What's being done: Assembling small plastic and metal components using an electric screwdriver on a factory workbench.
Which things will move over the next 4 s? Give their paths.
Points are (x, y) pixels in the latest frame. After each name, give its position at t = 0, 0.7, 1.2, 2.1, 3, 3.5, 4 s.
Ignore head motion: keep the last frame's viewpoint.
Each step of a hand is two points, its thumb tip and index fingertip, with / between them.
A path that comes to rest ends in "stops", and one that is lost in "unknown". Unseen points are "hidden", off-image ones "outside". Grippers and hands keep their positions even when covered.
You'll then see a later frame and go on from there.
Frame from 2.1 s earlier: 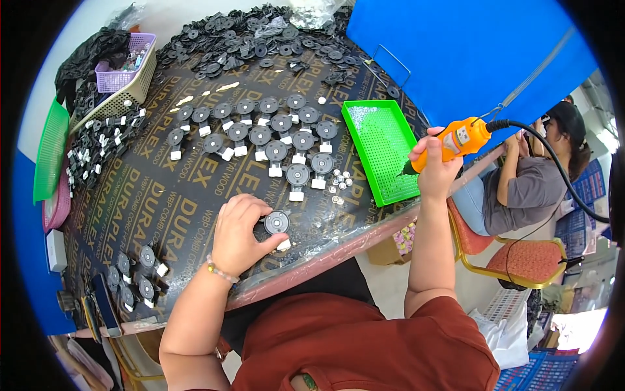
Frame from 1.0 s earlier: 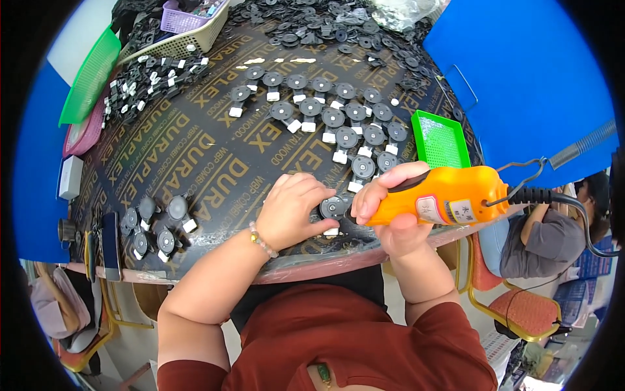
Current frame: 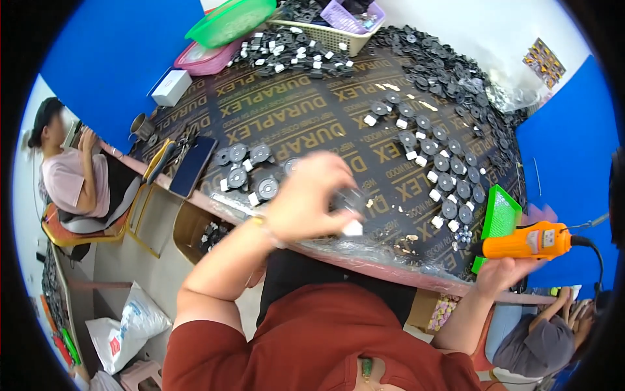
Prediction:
orange electric screwdriver: (525, 242) (504, 236) (504, 236) (522, 244) (547, 232) (546, 234) (531, 243)
black pulley assembly with white tab: (347, 205) (260, 166) hidden hidden hidden hidden hidden
bunch of black pulley assemblies: (252, 169) (259, 178) (192, 240) hidden hidden hidden hidden
black pulley assembly with white tab: (378, 109) (378, 109) (378, 109) (376, 110) (401, 221) (398, 222) (405, 228)
left hand: (353, 215)/(351, 188) (261, 160)/(251, 154) (185, 262)/(177, 223) (374, 135)/(379, 121) (407, 234)/(416, 209) (403, 237)/(411, 209) (407, 240)/(416, 214)
right hand: (516, 260)/(554, 233) (261, 195)/(261, 146) (206, 249)/(175, 222) (525, 273)/(529, 236) (541, 222)/(543, 220) (539, 221)/(541, 221) (526, 252)/(521, 213)

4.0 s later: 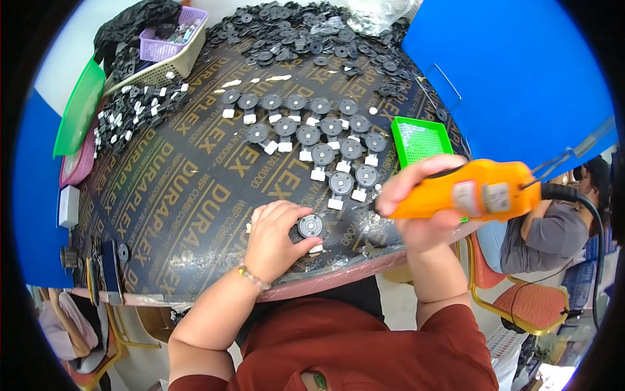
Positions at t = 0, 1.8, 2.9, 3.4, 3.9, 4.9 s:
orange electric screwdriver: (465, 194) (497, 166) (379, 200) (490, 172) (498, 170) (401, 217)
right hand: (457, 221)/(432, 158) (484, 159)/(483, 153) (341, 237)/(329, 186) (477, 181)/(466, 149) (485, 165)/(484, 157) (373, 259)/(349, 199)

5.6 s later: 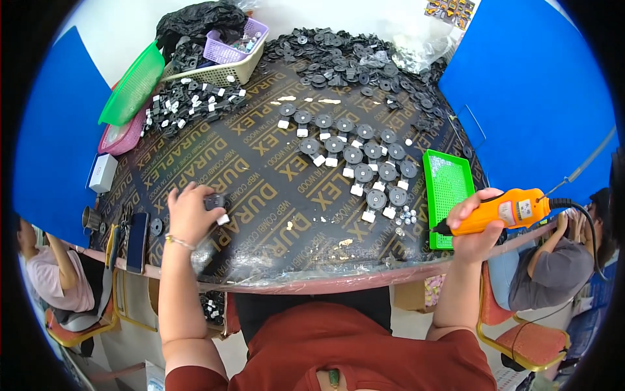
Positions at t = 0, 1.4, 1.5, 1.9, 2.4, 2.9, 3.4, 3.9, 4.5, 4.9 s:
orange electric screwdriver: (500, 212) (521, 218) (503, 221) (415, 198) (420, 192) (508, 206) (521, 219) (414, 206) (400, 205) (480, 195)
black pulley assembly with white tab: (310, 148) (337, 234) (338, 234) (341, 234) (341, 234) (343, 236) (343, 236) (346, 236) (346, 236) (339, 232)
left hand: (226, 210)/(217, 192) (339, 248)/(337, 222) (340, 247)/(338, 222) (342, 247)/(342, 221) (343, 247)/(342, 222) (345, 249)/(345, 222) (346, 251)/(344, 223) (349, 250)/(346, 222) (349, 249)/(346, 225) (344, 245)/(340, 220)
right hand: (503, 229)/(483, 190) (516, 225)/(506, 193) (502, 236)/(487, 193) (392, 224)/(376, 186) (398, 217)/(384, 181) (497, 200)/(496, 192) (516, 223)/(509, 196) (391, 232)/(375, 188) (369, 225)/(363, 193) (463, 205)/(453, 174)

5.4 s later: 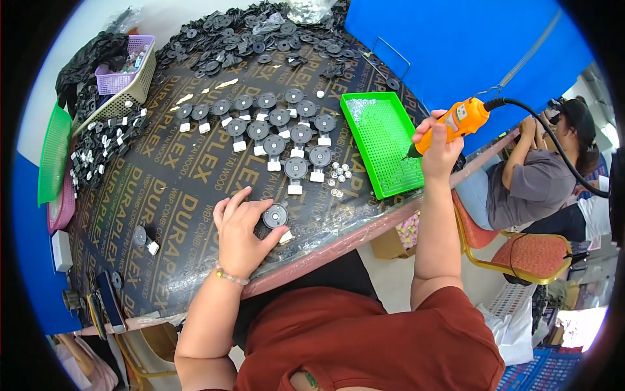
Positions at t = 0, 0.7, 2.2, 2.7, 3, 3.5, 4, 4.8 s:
orange electric screwdriver: (453, 124) (479, 142) (437, 146) (471, 164) (467, 119) (451, 110) (440, 143) (303, 167)
black pulley assembly with white tab: (274, 218) (275, 218) (153, 231) stops
black pulley assembly with white tab: (184, 112) (184, 112) (184, 112) (180, 124) (180, 146) (263, 220) (264, 221) (268, 221)
left hand: (282, 229)/(270, 205) (283, 230)/(270, 205) (168, 212)/(149, 192) (188, 127)/(186, 120) (184, 150)/(178, 132) (269, 236)/(263, 212) (277, 234)/(261, 208) (280, 233)/(265, 207)
right hand: (436, 120)/(436, 114) (473, 145)/(457, 119) (440, 160)/(413, 124) (468, 180)/(451, 144) (452, 119)/(448, 106) (434, 109)/(432, 103) (444, 163)/(411, 118) (278, 208)/(268, 169)

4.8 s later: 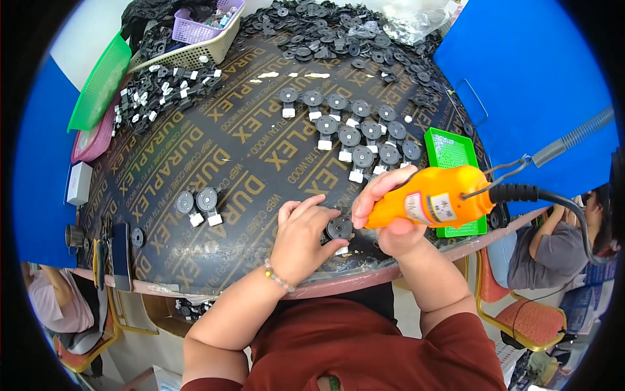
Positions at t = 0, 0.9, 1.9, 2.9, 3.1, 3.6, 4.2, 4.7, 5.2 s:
orange electric screwdriver: (426, 200) (513, 166) (516, 170) (424, 208) (420, 210) (514, 161) (525, 173) (460, 219) (443, 218)
right hand: (401, 233)/(380, 187) (503, 161)/(502, 153) (507, 163)/(505, 155) (394, 239)/(372, 193) (382, 243)/(365, 192) (503, 153)/(502, 150) (517, 164)/(513, 156) (444, 258)/(404, 195) (421, 258)/(392, 197)

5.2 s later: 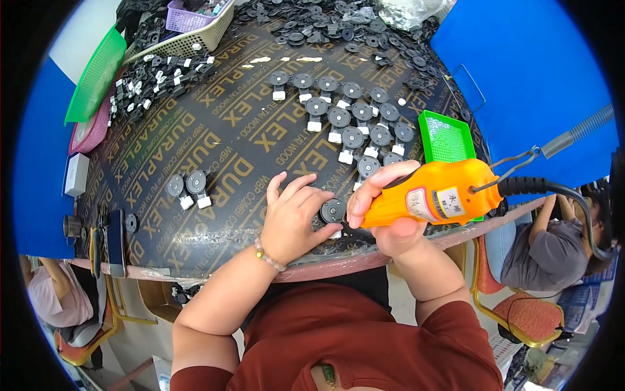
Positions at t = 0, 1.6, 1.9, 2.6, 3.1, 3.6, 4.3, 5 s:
orange electric screwdriver: (430, 196) (459, 222) (456, 237) (487, 226) (508, 228) (485, 198) (407, 192) (508, 135)
black pulley assembly with white tab: (332, 213) (210, 195) stops
black pulley assembly with white tab: (278, 80) (278, 80) (278, 80) (278, 80) (278, 82) (320, 217) (324, 220) (328, 217)
left hand: (334, 227)/(330, 198) (314, 248)/(315, 215) (319, 241)/(320, 235) (346, 255)/(350, 240) (278, 93)/(273, 85) (321, 228)/(323, 192) (326, 234)/(327, 205) (334, 235)/(332, 197)
right hand: (405, 238)/(376, 174) (482, 270)/(422, 198) (476, 289)/(423, 212) (513, 269)/(473, 212) (513, 265)/(484, 207) (491, 237)/(450, 172) (378, 230)/(356, 174) (494, 128)/(493, 123)

